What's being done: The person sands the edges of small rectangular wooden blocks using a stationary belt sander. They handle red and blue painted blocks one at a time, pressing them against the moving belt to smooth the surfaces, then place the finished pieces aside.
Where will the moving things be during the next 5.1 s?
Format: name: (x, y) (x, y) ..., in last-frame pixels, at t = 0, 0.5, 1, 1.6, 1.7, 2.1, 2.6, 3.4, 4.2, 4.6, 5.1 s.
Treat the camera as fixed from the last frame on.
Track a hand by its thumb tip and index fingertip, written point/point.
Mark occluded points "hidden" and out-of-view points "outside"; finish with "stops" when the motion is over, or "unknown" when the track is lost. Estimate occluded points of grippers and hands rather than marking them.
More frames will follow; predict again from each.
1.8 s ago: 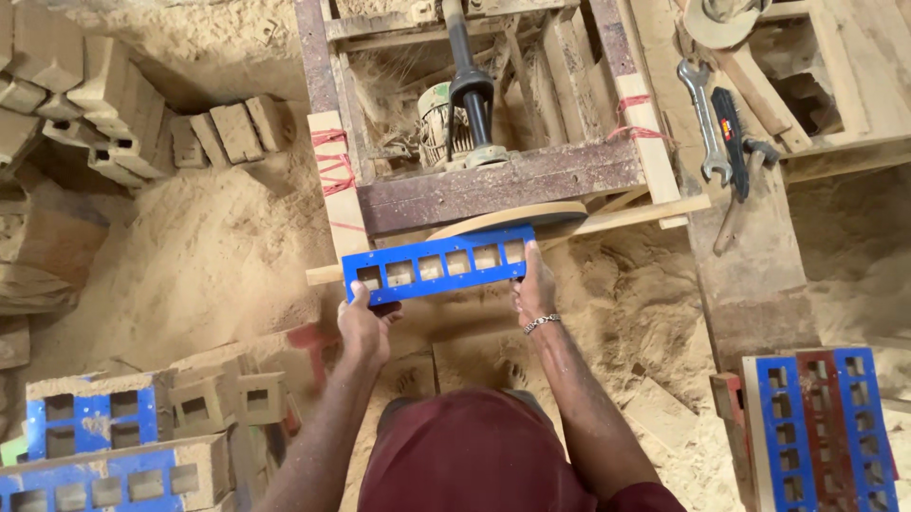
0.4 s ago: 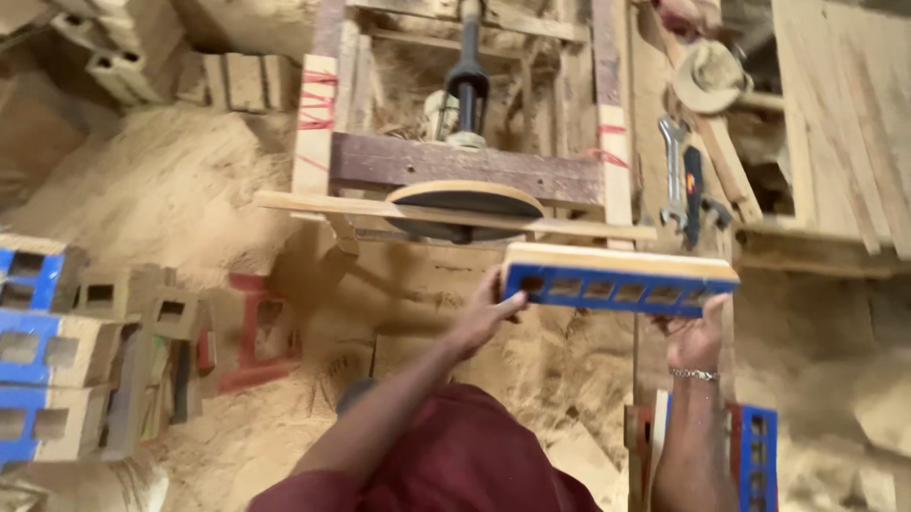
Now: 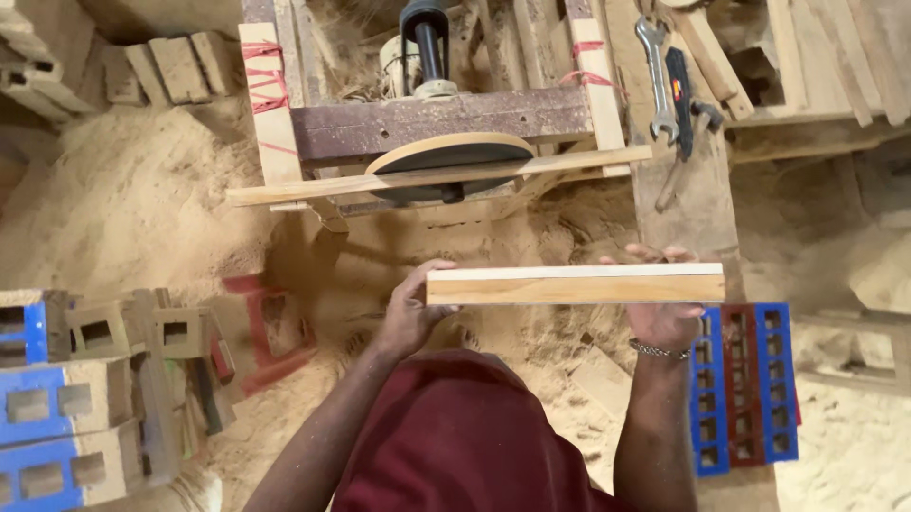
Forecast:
blue wooden block with square holes: (574, 284) (442, 247) (366, 192) (419, 191) (431, 189) (496, 183) (575, 179) (449, 282) (478, 261) (516, 253) (546, 262)
left hand: (460, 305)/(455, 269) (340, 263)/(347, 251) (277, 209)/(295, 213) (335, 205)/(345, 214) (348, 205)/(357, 213) (417, 195)/(418, 206) (490, 201)/(492, 205) (435, 241)/(450, 240) (459, 217)/(468, 226) (498, 210)/(502, 218) (526, 256)/(526, 227)
right hand: (699, 312)/(676, 250) (559, 245)/(522, 246) (461, 175)/(445, 201) (518, 167)/(498, 188) (529, 166)/(510, 188) (588, 161)/(567, 184) (659, 167)/(636, 184) (470, 233)/(446, 237) (490, 206)/(472, 219) (527, 201)/(508, 221) (561, 248)/(547, 234)

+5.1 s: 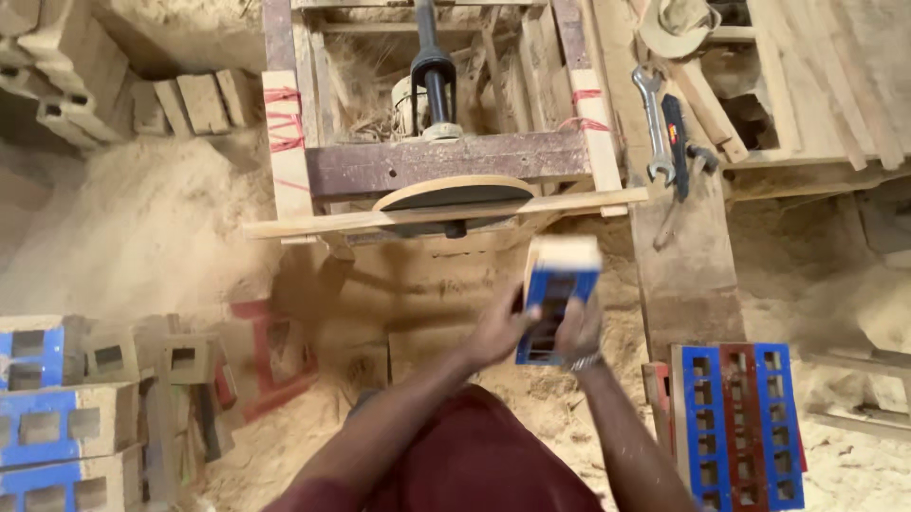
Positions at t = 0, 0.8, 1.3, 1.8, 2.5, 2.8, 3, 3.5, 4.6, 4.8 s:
blue wooden block with square holes: (557, 302) (450, 302) (510, 297) (546, 272) (408, 294) (364, 239) (355, 230) (396, 230) (548, 213) (551, 233)
left hand: (537, 295)/(537, 266) (434, 254)/(446, 265) (492, 253)/(494, 266) (535, 240)/(527, 250) (346, 300)/(340, 288) (307, 251)/(304, 246) (297, 240)/(297, 235) (343, 237)/(338, 230) (505, 219)/(485, 227) (494, 250)/(492, 245)
right hand: (572, 289)/(558, 274) (463, 245)/(447, 260) (524, 247)/(513, 262) (559, 226)/(539, 245) (506, 291)/(491, 300) (458, 231)/(441, 251) (446, 221)/(430, 247) (491, 215)/(476, 238) (637, 197)/(615, 218) (650, 227)/(620, 242)

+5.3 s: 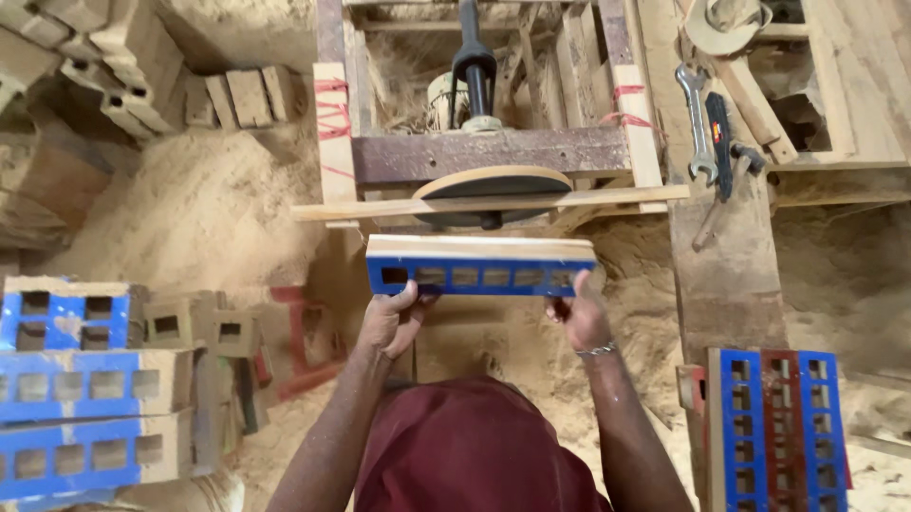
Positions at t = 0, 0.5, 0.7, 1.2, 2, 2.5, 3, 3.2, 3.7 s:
blue wooden block with square holes: (480, 267) (414, 224) (424, 222) (528, 220) (561, 291) (483, 313) (481, 294) (493, 293) (533, 289)
left hand: (412, 283)/(410, 261) (364, 236)/(371, 234) (375, 234)/(381, 234) (482, 233)/(480, 233) (499, 327)/(468, 287) (476, 269)/(483, 270) (463, 248)/(475, 259) (477, 248)/(485, 257) (518, 246)/(522, 252)
right hand: (587, 274)/(556, 280) (504, 213)/(492, 239) (516, 208)/(504, 233) (618, 201)/(602, 223) (565, 300)/(587, 274) (501, 267)/(483, 271) (490, 241)/(479, 257) (503, 239)/(492, 256) (544, 233)/(530, 250)

